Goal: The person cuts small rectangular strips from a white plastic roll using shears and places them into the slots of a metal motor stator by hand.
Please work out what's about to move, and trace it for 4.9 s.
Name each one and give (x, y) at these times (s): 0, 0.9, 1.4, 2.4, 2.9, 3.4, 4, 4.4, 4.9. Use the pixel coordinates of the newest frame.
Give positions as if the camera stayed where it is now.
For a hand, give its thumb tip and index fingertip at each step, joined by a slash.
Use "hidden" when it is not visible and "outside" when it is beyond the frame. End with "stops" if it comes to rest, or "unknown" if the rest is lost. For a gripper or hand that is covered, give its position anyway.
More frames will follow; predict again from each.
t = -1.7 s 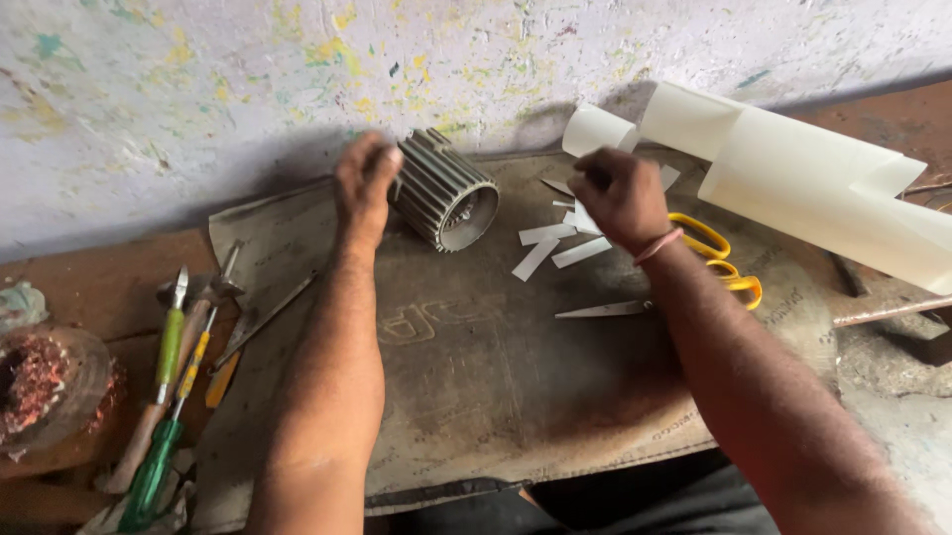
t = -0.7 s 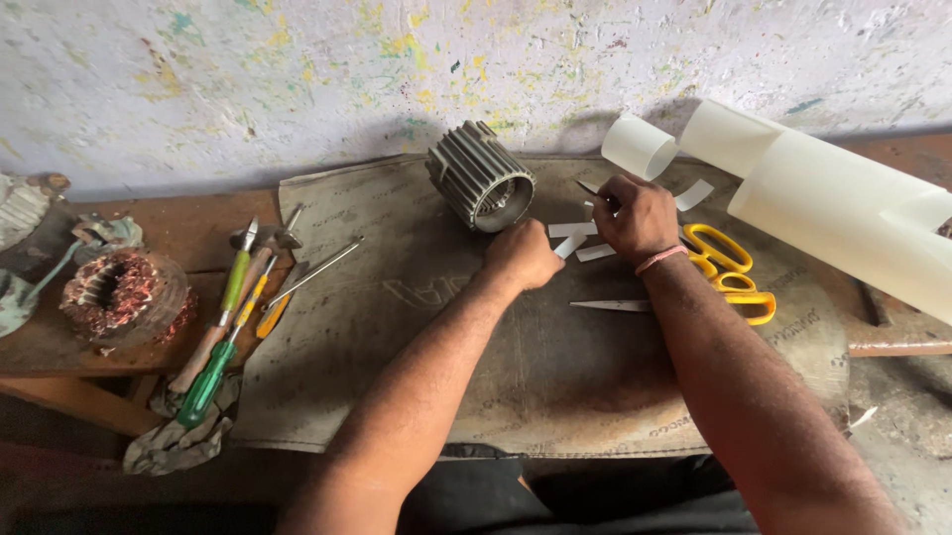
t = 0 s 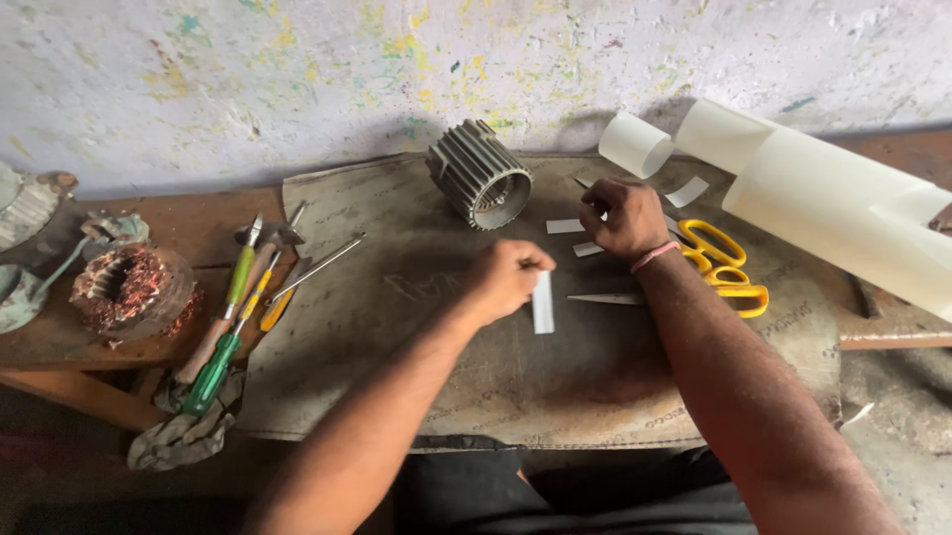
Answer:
orange-yellow-handled scissors: (652, 300) (652, 300) (652, 300) (652, 300) (648, 299) (670, 279) (652, 281) (649, 286) (654, 288)
small white plastic strip: (543, 302) (559, 280) (555, 280) (555, 281) (559, 279) (574, 274) (565, 270) stops
left hand: (538, 274)/(548, 267) (548, 253)/(545, 228) (549, 258)/(545, 248) (542, 266)/(540, 265) (551, 271)/(549, 260) (558, 274)/(548, 265) (558, 275)/(547, 271) (556, 274)/(546, 270) (566, 289)/(554, 264)
right hand: (585, 208)/(591, 203) (559, 264)/(554, 250) (559, 265)/(553, 252) (567, 272)/(558, 266) (623, 301)/(616, 288) (600, 258)/(600, 255) (571, 263)/(582, 260) (574, 262)/(582, 261) (582, 264)/(579, 253)

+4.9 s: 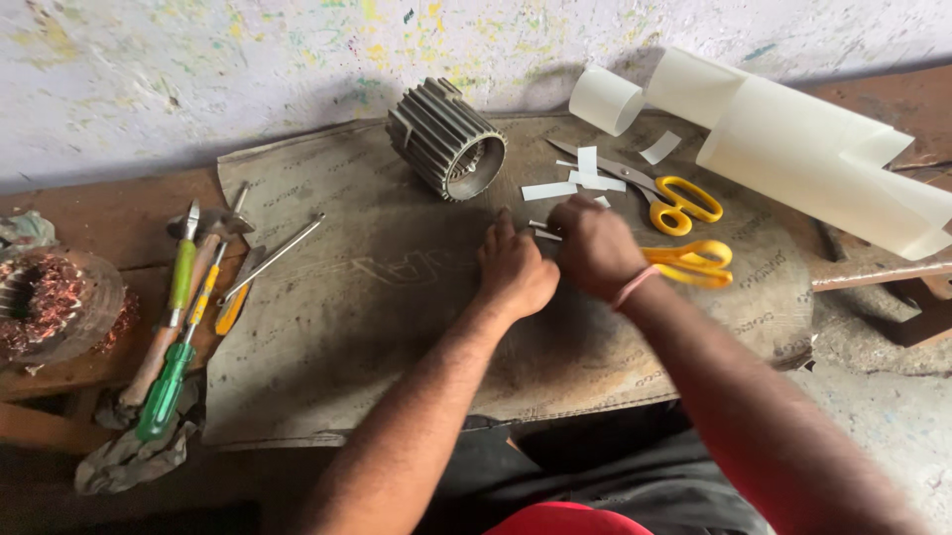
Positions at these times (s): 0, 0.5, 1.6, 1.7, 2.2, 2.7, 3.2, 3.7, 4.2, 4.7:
small white plastic strip: (541, 235) (530, 231) (533, 232) (533, 231) (547, 231) (550, 245) (463, 192) hidden hidden hidden
left hand: (543, 263)/(527, 236) (511, 225)/(519, 191) (511, 230)/(528, 215) (524, 228)/(532, 212) (527, 225)/(539, 213) (534, 243)/(540, 228) (450, 192)/(391, 136) stops
right hand: (561, 235)/(556, 224) (554, 251)/(541, 237) (561, 265)/(539, 245) (560, 263)/(539, 247) (572, 250)/(571, 245) (579, 248)/(577, 244) (472, 197)/(467, 185) (460, 193)/(449, 178) (461, 195)/(452, 180) (481, 203)/(464, 162)

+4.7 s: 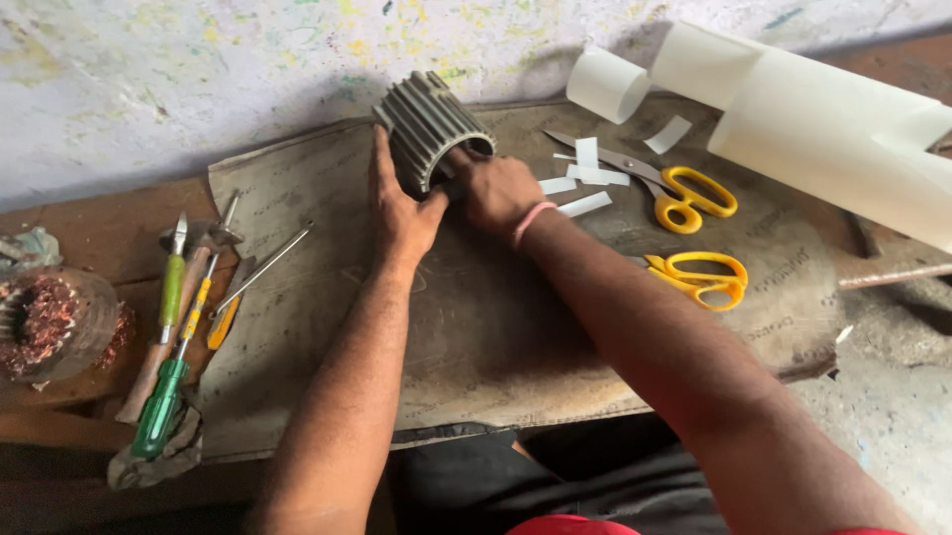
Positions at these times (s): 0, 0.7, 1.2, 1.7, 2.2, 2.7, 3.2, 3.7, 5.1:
finned metal motor stator: (433, 131) (423, 130) (424, 128) (412, 124) (410, 136) stops
large yellow-handled shears: (653, 175) (653, 175) (653, 175) (653, 175) (653, 169) (661, 148) (587, 230) (579, 228) (634, 172)
small white plastic strip: hidden hidden hidden hidden (491, 197) (487, 188) (498, 111) (507, 105) (489, 162)
left hand: (440, 190)/(374, 128) (440, 193)/(370, 128) (437, 191)/(371, 127) (430, 188)/(431, 148) (484, 201)/(481, 196) (485, 188)/(479, 188) (505, 102)/(509, 112) (508, 87)/(514, 98) (492, 154)/(499, 153)
right hand: (470, 195)/(452, 152) (464, 184)/(449, 155) (446, 189)/(438, 162) (461, 188)/(463, 179) (654, 202)/(673, 190) (672, 177)/(673, 140) (615, 296)/(587, 238) (599, 300)/(589, 236) (663, 222)/(665, 189)

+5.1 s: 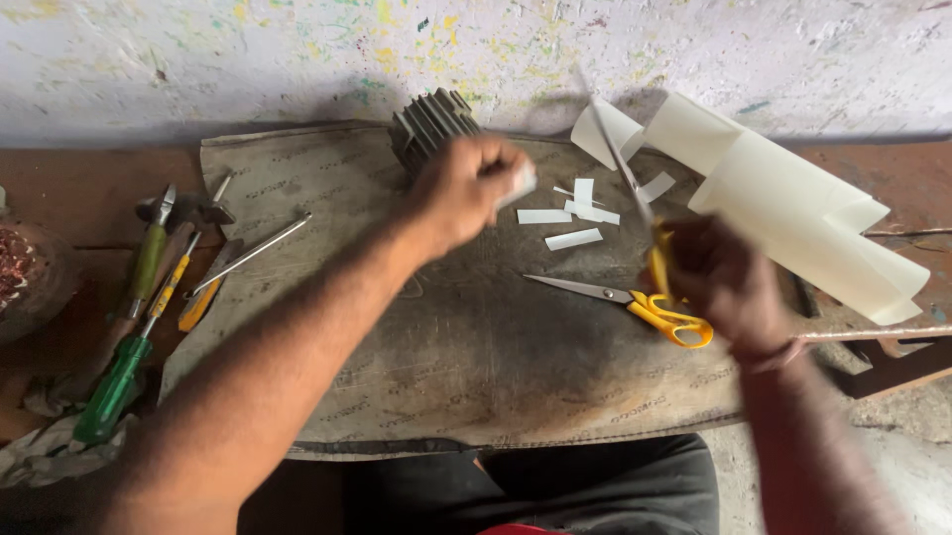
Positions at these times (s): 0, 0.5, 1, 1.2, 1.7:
large yellow-handled shears: (646, 215) (667, 229) stops
orange-yellow-handled scissors: (629, 300) (629, 300) (637, 264) (651, 267) (651, 267)
small white plastic strip: (516, 186) (513, 281) (541, 292) (543, 284) (544, 281)
left hand: (521, 179)/(525, 180) (516, 249)/(510, 246) (530, 263)/(537, 257) (537, 259)/(540, 237) (533, 257)/(533, 231)
right hand: (662, 263)/(664, 235) (695, 257)/(686, 242) (621, 253)/(624, 241) (572, 263)/(571, 250) (542, 260)/(547, 249)

